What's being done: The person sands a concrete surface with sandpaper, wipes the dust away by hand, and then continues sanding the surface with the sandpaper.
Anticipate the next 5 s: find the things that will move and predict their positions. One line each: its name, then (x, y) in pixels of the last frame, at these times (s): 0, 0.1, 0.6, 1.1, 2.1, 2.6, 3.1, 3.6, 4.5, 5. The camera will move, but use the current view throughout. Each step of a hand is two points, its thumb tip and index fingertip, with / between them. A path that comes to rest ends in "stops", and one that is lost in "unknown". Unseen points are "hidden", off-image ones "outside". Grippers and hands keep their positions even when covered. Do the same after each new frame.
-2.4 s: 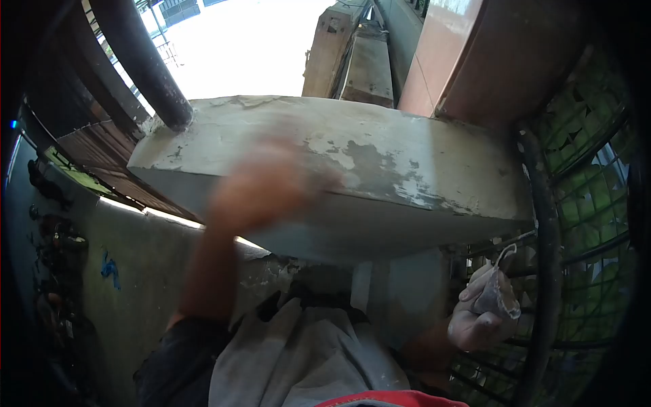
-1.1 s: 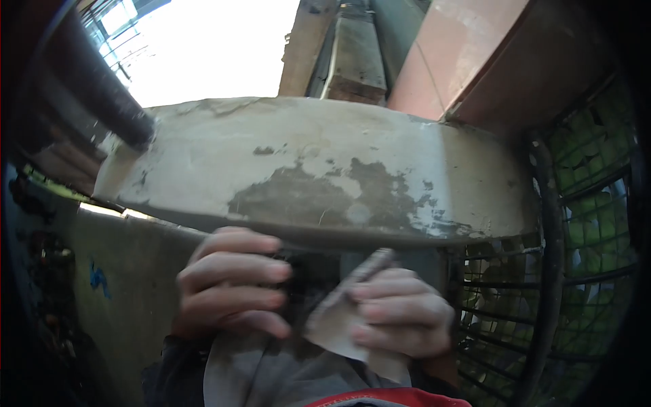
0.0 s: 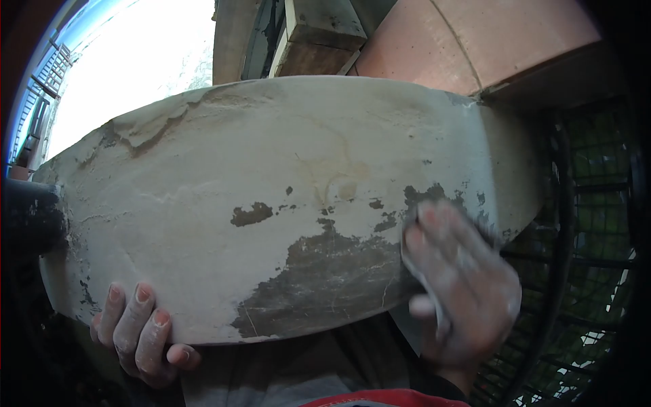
folded sandpaper: (419, 267) (417, 256) (422, 252) (433, 299) (419, 263) (444, 300) (459, 278) (444, 284) (444, 270) (428, 291)
left hand: (172, 358)/(151, 314) (169, 354)/(149, 312) (166, 358)/(146, 316) (163, 353)/(144, 313) (168, 359)/(149, 319) (172, 363)/(152, 325) (165, 361)/(145, 324) (166, 364)/(147, 328) (167, 367)/(149, 330) (174, 378)/(156, 341)
right hand: (404, 309)/(413, 244) (401, 288)/(415, 231) (404, 306)/(418, 253) (402, 327)/(423, 271) (401, 280)/(415, 222) (417, 279)/(423, 264) (437, 266)/(434, 247) (434, 282)/(436, 245) (435, 261)/(435, 226) (421, 278)/(422, 237)

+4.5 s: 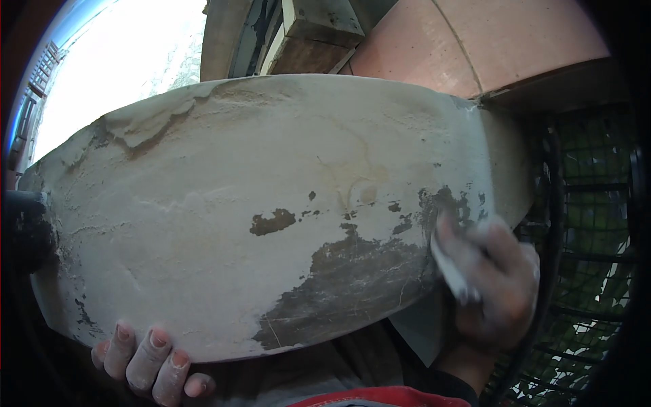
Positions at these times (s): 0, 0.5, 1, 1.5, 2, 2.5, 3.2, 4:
folded sandpaper: (454, 267) (439, 287) (437, 290) (452, 239) (409, 339) (444, 329) outside (410, 213)
left hand: (176, 383)/(152, 346) (186, 395)/(164, 359) (188, 392)/(164, 355) (189, 390)/(167, 353) (176, 379)/(154, 346) (185, 376)/(165, 344) outside/(467, 377) (394, 273)/(411, 246)
right hand: (444, 259)/(445, 226) (431, 275)/(433, 236) (424, 286)/(416, 245) (433, 254)/(425, 213) (423, 281)/(435, 275) (419, 312)/(407, 306) (409, 399)/(434, 398) (404, 338)/(410, 342)

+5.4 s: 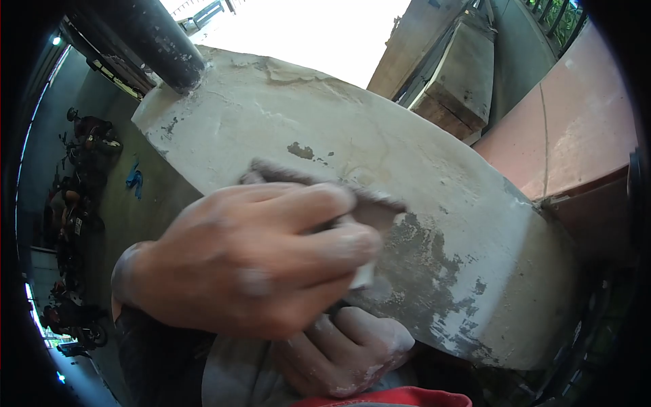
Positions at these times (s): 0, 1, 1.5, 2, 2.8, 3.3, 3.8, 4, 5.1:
folded sandpaper: (354, 207) (371, 193) (366, 181) (320, 211) (371, 226) (351, 231) (372, 248) (380, 236) (358, 206)
left hand: (337, 272)/(342, 250) (350, 259)/(363, 249) (345, 266)/(359, 252) (330, 265)/(323, 239) (350, 247)/(339, 238) (335, 254)/(317, 246) (358, 262)/(334, 255) (364, 249)/(341, 243) (351, 226)/(333, 225)
right hand: (309, 342)/(298, 332) (291, 335)/(300, 340) (286, 337)/(298, 340) (292, 339)/(299, 338) (291, 353)/(294, 345) (294, 350)/(300, 347) (290, 353)/(296, 352) stops

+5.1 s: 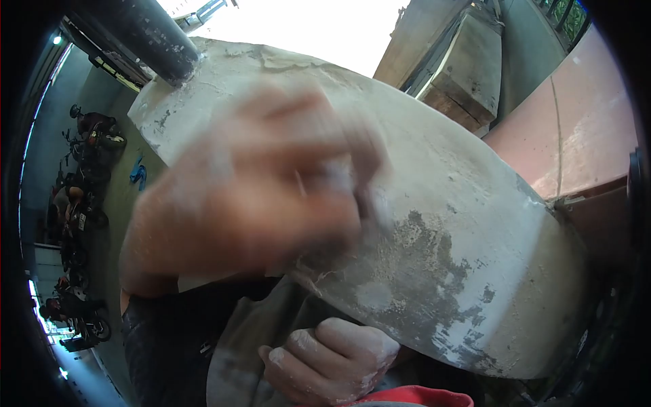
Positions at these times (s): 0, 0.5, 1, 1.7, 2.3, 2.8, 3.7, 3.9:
folded sandpaper: (356, 203) (359, 222) (359, 203) (344, 116) (355, 151) (374, 129) (370, 130) (371, 139)
left hand: (348, 226)/(327, 224) (331, 246)/(308, 244) (348, 225)/(317, 231) (343, 158)/(322, 150) (326, 186)/(312, 189) (340, 162)/(342, 153) (331, 156)/(337, 160) (339, 185)/(342, 186)
right hand: (282, 356)/(292, 359) (282, 352)/(291, 355) (282, 347)/(294, 351) (279, 345)/(293, 352) (278, 344)/(293, 355) (283, 361)/(299, 366) (282, 349)/(281, 349) (279, 346)/(277, 345)

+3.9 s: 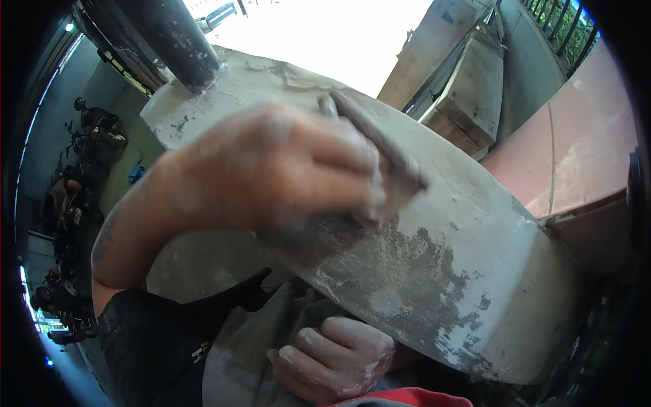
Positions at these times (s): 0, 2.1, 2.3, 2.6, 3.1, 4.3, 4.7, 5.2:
folded sandpaper: (389, 163) (403, 201) (385, 134) (391, 153) (402, 227) (91, 131) (99, 160) (117, 176)
left hand: (358, 202)/(360, 203) (362, 245)/(357, 243) (356, 182)/(356, 180) (346, 187)/(353, 177) (363, 275)/(368, 272) (71, 164)/(69, 130) (100, 174)/(115, 155) (113, 203)/(121, 175)

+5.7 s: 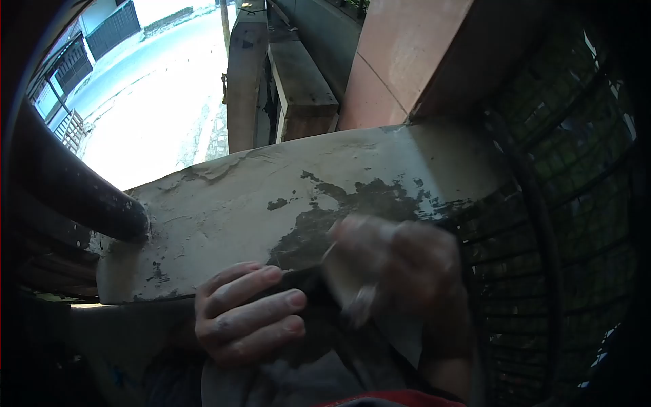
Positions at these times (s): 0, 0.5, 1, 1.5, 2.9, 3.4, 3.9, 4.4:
folded sandpaper: (348, 283) (373, 151) (392, 212) (361, 227) (341, 193) (344, 191) (365, 201) (369, 206)
left hand: (304, 336)/(288, 323) (234, 354)/(231, 353) (272, 329)/(254, 311) (290, 295)/(278, 267) (289, 301)/(277, 273) (288, 302)/(275, 273) (289, 298)/(276, 270) (290, 298)/(275, 271)
right hand: (357, 272)/(343, 233) (363, 154)/(361, 141) (383, 225)/(389, 197) (386, 250)/(362, 224) (350, 221)/(342, 211) (355, 206)/(349, 200) (368, 216)/(367, 199) (375, 224)/(358, 198)

